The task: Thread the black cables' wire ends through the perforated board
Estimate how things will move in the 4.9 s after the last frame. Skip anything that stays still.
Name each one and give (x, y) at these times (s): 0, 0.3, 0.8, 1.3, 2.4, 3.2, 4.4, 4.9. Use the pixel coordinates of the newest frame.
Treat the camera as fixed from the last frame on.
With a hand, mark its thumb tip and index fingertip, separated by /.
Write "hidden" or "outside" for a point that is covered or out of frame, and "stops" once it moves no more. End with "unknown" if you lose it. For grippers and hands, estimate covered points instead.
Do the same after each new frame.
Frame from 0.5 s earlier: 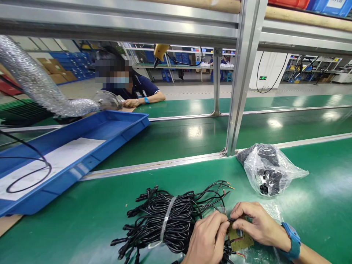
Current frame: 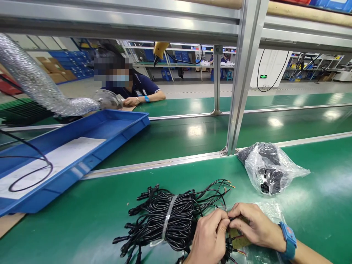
small black rubber grommet: hidden hidden hidden hidden hidden hidden (264, 178) (256, 193)
left hand: (225, 217)/(225, 230) (224, 217)/(225, 226) (221, 218)/(221, 232) (221, 219)/(221, 232) (220, 215)/(221, 226) (218, 216)/(221, 228) (218, 218)/(228, 220) (222, 224)/(228, 234)
right hand: (230, 224)/(228, 223) (234, 221)/(230, 220) (229, 225)/(227, 227) (230, 225)/(228, 225) (228, 221)/(225, 221) (228, 220)/(227, 223) (262, 179)/(262, 179) (242, 208)/(244, 209)

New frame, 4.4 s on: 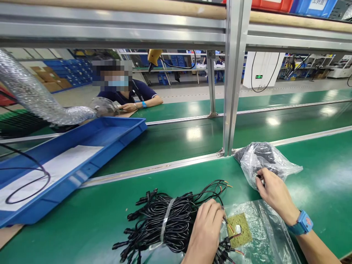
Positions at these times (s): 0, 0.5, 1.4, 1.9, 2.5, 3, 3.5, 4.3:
black cable with stripped wire ends: (225, 219) (227, 224) stops
small black rubber grommet: (260, 177) (252, 192) (235, 228) (236, 222) (235, 221) (236, 216) (234, 212) (235, 206)
left hand: (216, 218)/(226, 220) (220, 225)/(226, 233) (219, 225)/(225, 230) (217, 224)/(223, 233) (217, 226)/(224, 232) (219, 224)/(223, 234) (220, 222)/(224, 230) (219, 225)/(224, 233)
right hand: (257, 178)/(258, 178) (239, 207)/(241, 208) (235, 234)/(233, 231) (235, 229)/(235, 226) (234, 227)/(235, 225) (234, 221)/(234, 219) (235, 215)/(236, 215) (236, 209)/(236, 208)

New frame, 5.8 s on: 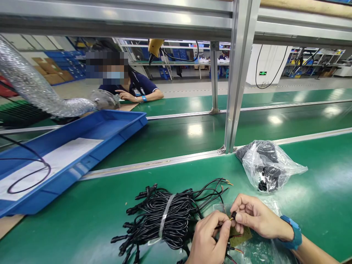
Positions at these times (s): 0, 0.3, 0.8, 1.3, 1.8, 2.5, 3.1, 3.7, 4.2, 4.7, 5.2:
black cable with stripped wire ends: (221, 226) (220, 227) (221, 227) (224, 218) (224, 220) (224, 219) (225, 216) (223, 219) (223, 219) (224, 217) (223, 227)
small black rubber grommet: (234, 215) (233, 217) (232, 218) (233, 213) (226, 221) (226, 220) (226, 217) (224, 219) (223, 220) (225, 217) (225, 228)
left hand: (226, 220)/(227, 230) (225, 222)/(225, 234) (226, 221)/(227, 233) (221, 220)/(223, 226) (217, 220)/(221, 231) (217, 220)/(220, 231) (215, 217)/(220, 228) (214, 220)/(219, 229) (214, 218)/(220, 228) (216, 217)/(220, 226) (215, 227)/(221, 232)
right hand: (235, 219)/(234, 216) (232, 221)/(234, 218) (232, 222)/(233, 219) (232, 217)/(233, 216) (228, 226)/(227, 229) (228, 225)/(228, 226) (230, 221)/(231, 222) (227, 224)/(228, 227) (225, 223)/(225, 225) (227, 226)/(224, 216) (249, 185)/(250, 191)

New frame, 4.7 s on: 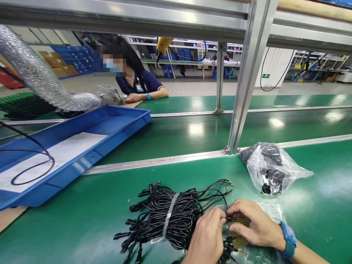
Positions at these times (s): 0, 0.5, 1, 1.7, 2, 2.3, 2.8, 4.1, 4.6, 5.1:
black cable with stripped wire ends: (228, 218) (227, 228) hidden hidden hidden hidden hidden hidden hidden hidden
small black rubber grommet: (229, 219) (228, 229) hidden hidden hidden hidden hidden hidden hidden hidden
black cable with stripped wire ends: hidden (227, 196) (225, 195) (234, 221) (233, 225) (232, 223) (233, 225) (234, 223) stops
left hand: (219, 218)/(224, 227) (219, 228)/(225, 234) (221, 213)/(225, 200) (227, 222)/(231, 229) (224, 224)/(228, 232) (224, 224)/(227, 232) (223, 226)/(226, 236) (227, 224)/(226, 236) (228, 222)/(225, 236) (228, 222)/(226, 235)
right hand: (231, 227)/(228, 217) (254, 186)/(254, 193) (263, 184)/(263, 189) (251, 190)/(247, 192) (244, 204)/(241, 204) (245, 210)/(236, 211) (242, 220)/(238, 226) (243, 208)/(242, 215) stops

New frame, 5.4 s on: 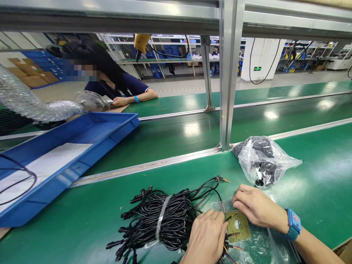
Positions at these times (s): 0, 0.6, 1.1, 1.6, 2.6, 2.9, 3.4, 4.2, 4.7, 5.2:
black cable with stripped wire ends: (228, 219) (229, 218) (224, 211) (225, 210) (224, 213) (224, 212) (223, 216) (224, 217) (222, 219) (222, 220)
small black rubber grommet: hidden hidden (237, 196) (237, 198) (235, 204) (229, 212) (225, 217) (226, 217) (223, 220) (223, 221)
left hand: (221, 222)/(222, 231) (222, 221)/(223, 230) (220, 214)/(218, 229) (220, 213)/(218, 228) (222, 215)/(222, 227) (222, 215)/(224, 221) (220, 216)/(219, 231) (218, 217)/(220, 228) stops
right hand: (234, 204)/(236, 209) (236, 201)/(234, 204) (237, 196)/(233, 196) (237, 199)/(233, 200) (235, 207)/(232, 206) (232, 213)/(229, 214) (227, 220)/(222, 223) (229, 222)/(229, 223) (227, 223)/(228, 226) (228, 225)/(228, 227)

